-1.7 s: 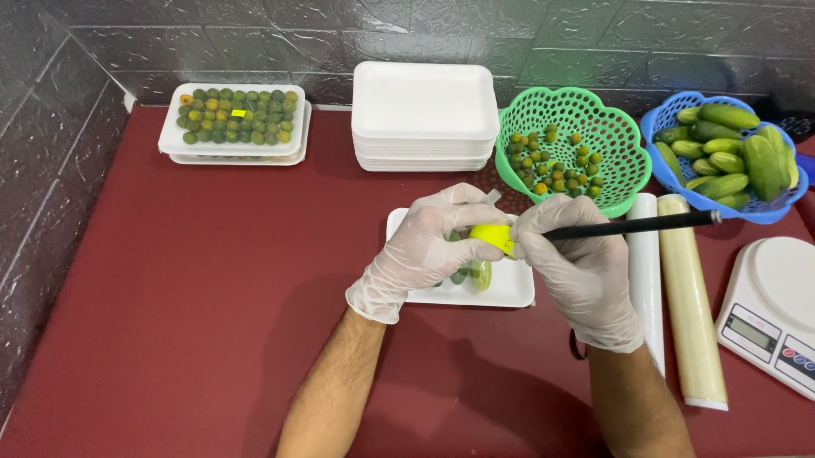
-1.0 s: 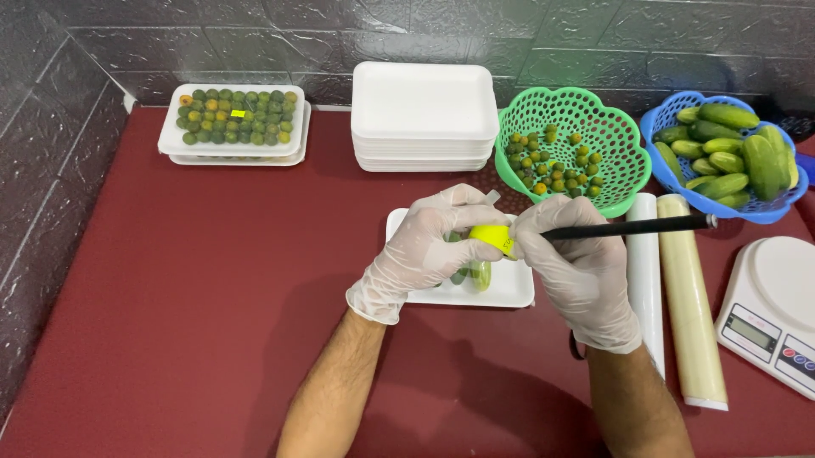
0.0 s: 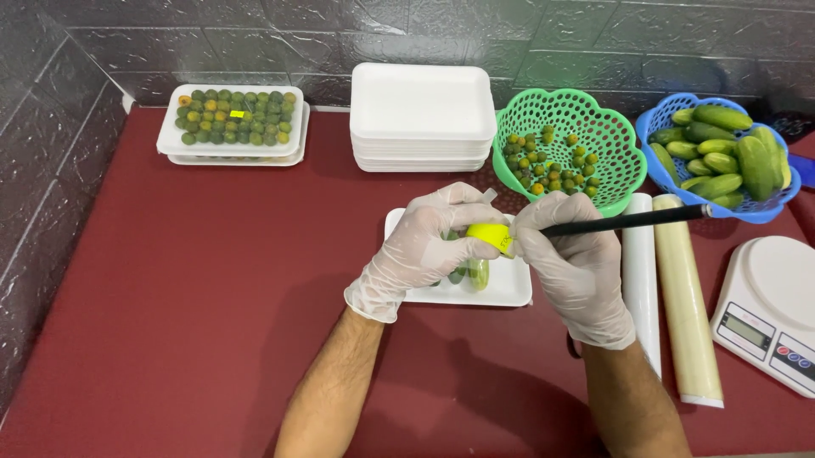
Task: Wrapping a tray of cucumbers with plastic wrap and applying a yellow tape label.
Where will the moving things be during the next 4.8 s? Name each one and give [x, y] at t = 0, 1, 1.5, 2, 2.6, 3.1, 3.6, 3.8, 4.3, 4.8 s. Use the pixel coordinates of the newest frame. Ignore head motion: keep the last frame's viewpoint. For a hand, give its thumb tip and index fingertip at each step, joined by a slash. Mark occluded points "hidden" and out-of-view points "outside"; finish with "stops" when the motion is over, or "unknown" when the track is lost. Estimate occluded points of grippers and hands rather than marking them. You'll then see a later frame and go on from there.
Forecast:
black pen: [614, 223] [617, 222] [619, 222] [622, 213] [629, 206] [584, 199] [578, 200] [578, 195] [639, 191] [555, 243]
roll of yellow label tape: [486, 237] [488, 237] [488, 237] [487, 238] [505, 265] [510, 269] [516, 268] [518, 267] [513, 259] [499, 245]
left hand: [500, 253]/[502, 218] [501, 253]/[503, 219] [501, 253]/[501, 220] [500, 252]/[500, 221] [519, 288]/[526, 251] [526, 291]/[541, 257] [531, 282]/[541, 254] [532, 279]/[540, 251] [533, 281]/[550, 246] [508, 255]/[518, 230]
right hand: [509, 227]/[527, 233] [514, 221]/[533, 228] [517, 218]/[536, 227] [523, 216]/[541, 224] [533, 204]/[551, 212] [535, 201]/[497, 215] [535, 199]/[498, 199] [534, 202]/[501, 205] [588, 175]/[561, 185] [543, 264]/[557, 261]

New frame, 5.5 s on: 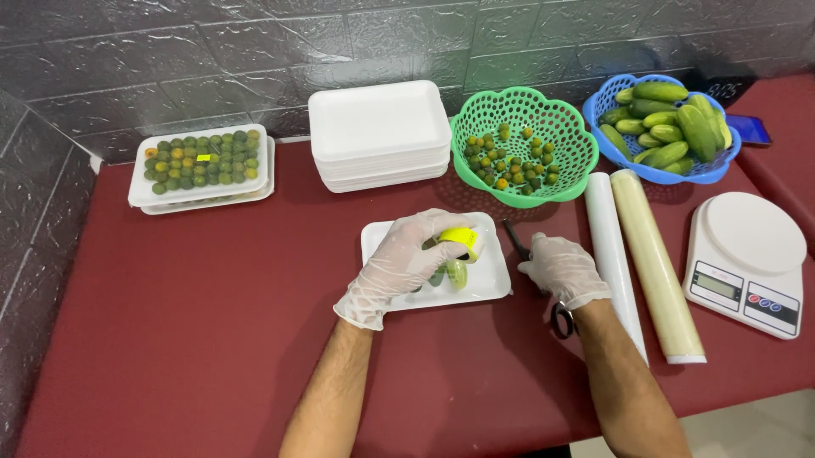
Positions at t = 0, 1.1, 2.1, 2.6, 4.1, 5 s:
black pen: [520, 248] [521, 266] stops
roll of yellow label tape: [458, 243] [442, 230] [436, 222] [435, 211] [416, 202] [447, 216]
small yellow label: hidden hidden hidden [447, 192] [437, 244] hidden
left hand: [471, 251]/[476, 227] [458, 229]/[461, 197] [459, 245]/[451, 197] [459, 233]/[443, 184] [443, 223]/[425, 175] [462, 239]/[454, 190]
right hand: [521, 270]/[539, 260] [445, 249]/[442, 218] [444, 223]/[449, 214] [451, 192]/[452, 182] [443, 251]/[443, 244] [459, 218]/[455, 199]

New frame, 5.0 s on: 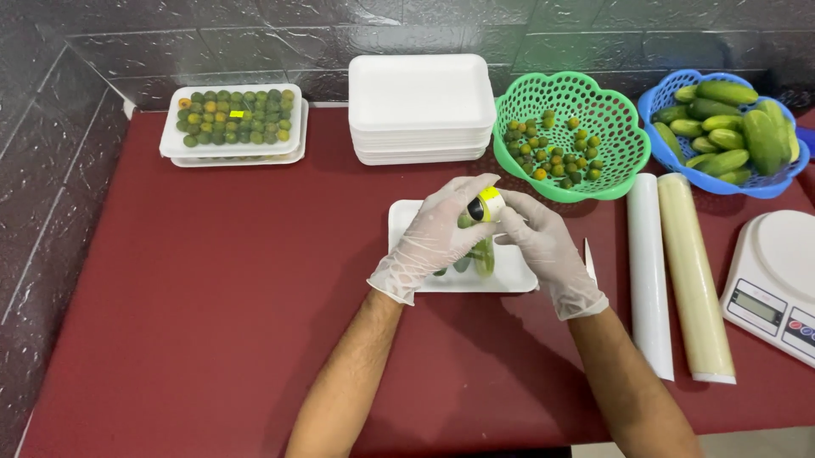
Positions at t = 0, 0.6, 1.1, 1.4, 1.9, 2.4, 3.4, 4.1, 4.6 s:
roll of yellow label tape: [485, 205] [551, 219] [569, 231] [570, 233] stops
wrapped white tray of cucumbers: [462, 247] [462, 247] [462, 247] [462, 247] [463, 250] [404, 239] [233, 226] [226, 216] [230, 208]
small yellow label: hidden hidden [464, 237] [464, 237] [468, 237] [408, 227] [228, 211] [217, 203] [222, 199]
left hand: [498, 231]/[496, 178] [479, 232]/[475, 187] [401, 237]/[392, 213] [395, 248]/[390, 223] [396, 248]/[393, 222] [333, 234]/[333, 212] [155, 224]/[157, 210] [153, 212]/[160, 202] [237, 210]/[229, 190]
right hand: [498, 208]/[494, 188] [543, 231]/[552, 221] [564, 244]/[570, 235] [567, 247]/[576, 232] [525, 255]/[523, 240] [475, 241]/[471, 227] [293, 227]/[290, 214] [282, 227]/[283, 214] [353, 220]/[353, 207]

